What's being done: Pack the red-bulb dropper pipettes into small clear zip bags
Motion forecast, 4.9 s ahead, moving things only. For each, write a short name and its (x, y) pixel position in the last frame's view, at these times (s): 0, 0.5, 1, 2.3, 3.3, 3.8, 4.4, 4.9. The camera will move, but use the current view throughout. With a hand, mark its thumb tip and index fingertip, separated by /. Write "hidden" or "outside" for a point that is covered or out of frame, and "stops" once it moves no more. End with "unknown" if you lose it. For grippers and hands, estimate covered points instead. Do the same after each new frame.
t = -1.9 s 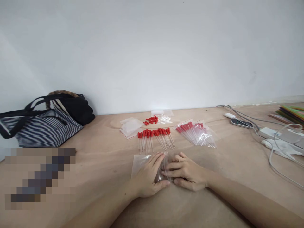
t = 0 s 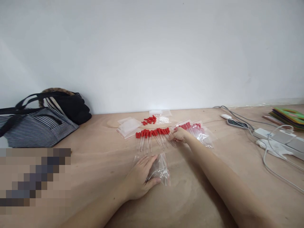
bunch of red-bulb pipettes: (169, 137) (176, 148) (174, 157) (171, 161) (169, 167) (159, 169) (155, 169) (155, 169)
left hand: (158, 180)/(159, 157) (159, 178)/(159, 157) (160, 175)/(160, 156) (164, 182)/(161, 159) (163, 182)/(161, 160) (164, 183)/(161, 160) (164, 181)/(160, 157) (157, 180)/(157, 162)
right hand: (168, 140)/(173, 137) (170, 151)/(174, 152) (164, 163)/(167, 163) (176, 156)/(176, 158) (184, 175)/(176, 159) (169, 177)/(167, 161) (169, 155)/(169, 150) (167, 138)/(168, 136)

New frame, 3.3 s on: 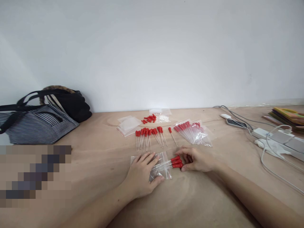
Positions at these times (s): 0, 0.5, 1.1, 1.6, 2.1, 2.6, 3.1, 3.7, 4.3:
bunch of red-bulb pipettes: (168, 165) (158, 166) (154, 166) (154, 166) (153, 167) (157, 167) stops
pair of red-bulb pipettes: hidden hidden (167, 137) (167, 136) (171, 137) (178, 154) (179, 157) (179, 160) (179, 162)
left hand: (162, 179)/(160, 158) (163, 180)/(160, 158) (163, 178)/(159, 155) (156, 177)/(156, 159) (156, 177)/(157, 159) (160, 176)/(161, 159) stops
right hand: (183, 173)/(175, 157) (168, 174)/(166, 159) (168, 152)/(169, 148) (166, 136)/(167, 134) (170, 140)/(171, 138) (175, 155)/(176, 153) (174, 162)/(177, 160) (180, 148)/(181, 153) (179, 147)/(184, 156)

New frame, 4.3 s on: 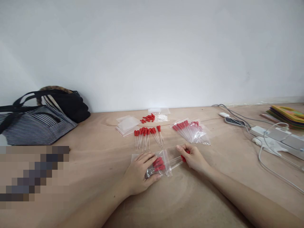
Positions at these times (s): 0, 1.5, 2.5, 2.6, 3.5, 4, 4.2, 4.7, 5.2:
small clear zip bag: (152, 164) (151, 165) (148, 165) (148, 165) (148, 163) (148, 163) (154, 176) (158, 191) (163, 183)
bunch of red-bulb pipettes: (155, 166) (154, 166) (152, 168) (152, 168) (153, 167) (151, 165) (154, 174) (163, 188) (167, 180)
pair of red-bulb pipettes: (177, 161) (165, 166) (157, 170) (156, 170) (155, 169) (154, 167) (158, 176) (168, 188) (172, 180)
left hand: (159, 176)/(159, 158) (158, 177)/(158, 158) (159, 177)/(159, 158) (159, 177)/(159, 158) (159, 176)/(160, 156) (157, 171)/(153, 151) (153, 167)/(150, 152) (162, 158)/(160, 153) (159, 156)/(156, 155)
right hand: (177, 146)/(182, 155) (171, 165)/(172, 161) (164, 173)/(163, 174) (162, 172)/(162, 175) (160, 160)/(159, 163) (162, 166)/(166, 166) (163, 158)/(167, 159) (162, 160)/(163, 152) (163, 155)/(165, 158)

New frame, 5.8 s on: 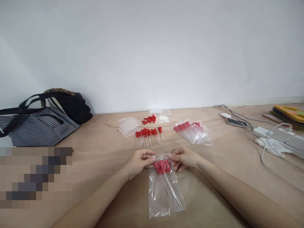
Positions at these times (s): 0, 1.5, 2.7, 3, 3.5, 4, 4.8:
small clear zip bag: (166, 185) (167, 189) (164, 189) (165, 181) (189, 134) (185, 136) (190, 132)
bunch of red-bulb pipettes: (170, 182) (171, 187) (169, 187) (169, 179) (188, 132) (184, 136) hidden
pair of red-bulb pipettes: (175, 182) (176, 187) (174, 187) (173, 179) (191, 132) (188, 135) hidden
left hand: (158, 160)/(155, 156) (167, 160)/(161, 165) (164, 160)/(157, 164) (161, 154)/(155, 159) (158, 152)/(156, 152) (151, 148)/(150, 149) (127, 132)/(127, 131)
right hand: (166, 156)/(172, 162) (163, 161)/(168, 163) (164, 161)/(171, 164) (169, 155)/(174, 160) (190, 124)/(190, 128) (190, 125)/(193, 123) (175, 136)/(176, 129)

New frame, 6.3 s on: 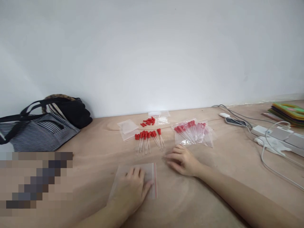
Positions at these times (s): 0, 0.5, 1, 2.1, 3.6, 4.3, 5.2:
clear zip bag with red seal line: (134, 181) (139, 177) (140, 177) (138, 174) (144, 174) (144, 174) (141, 175)
small bunch of red-bulb pipettes: (158, 139) (158, 139) (158, 139) (159, 139) (169, 171) (164, 172) (152, 167)
left hand: (150, 182)/(145, 176) (157, 201)/(154, 159) (159, 195)/(155, 158) (157, 191)/(153, 158) (165, 193)/(157, 156) (164, 193)/(157, 157) (162, 192)/(158, 156)
right hand: (169, 162)/(165, 160) (162, 184)/(158, 181) (164, 185)/(158, 182) (163, 135)/(164, 137) (168, 179)/(165, 172) (173, 182)/(173, 173) (163, 160)/(161, 162)

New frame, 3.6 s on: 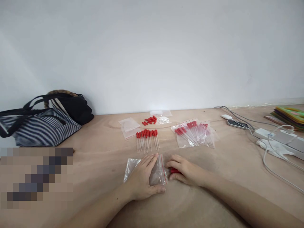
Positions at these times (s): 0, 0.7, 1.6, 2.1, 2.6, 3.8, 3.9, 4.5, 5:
small bunch of red-bulb pipettes: (170, 170) (166, 171) (154, 165) stops
pair of red-bulb pipettes: (156, 139) (156, 139) (156, 139) (157, 138) (167, 140) (163, 167) (163, 167) (160, 171) (159, 172)
right hand: (169, 178)/(166, 171) (174, 181)/(174, 172) (164, 160)/(162, 161) (157, 138)/(160, 136) (167, 144)/(167, 143) (166, 168)/(171, 176) (169, 169)/(175, 172) (170, 170)/(170, 165) (170, 166)/(171, 164)

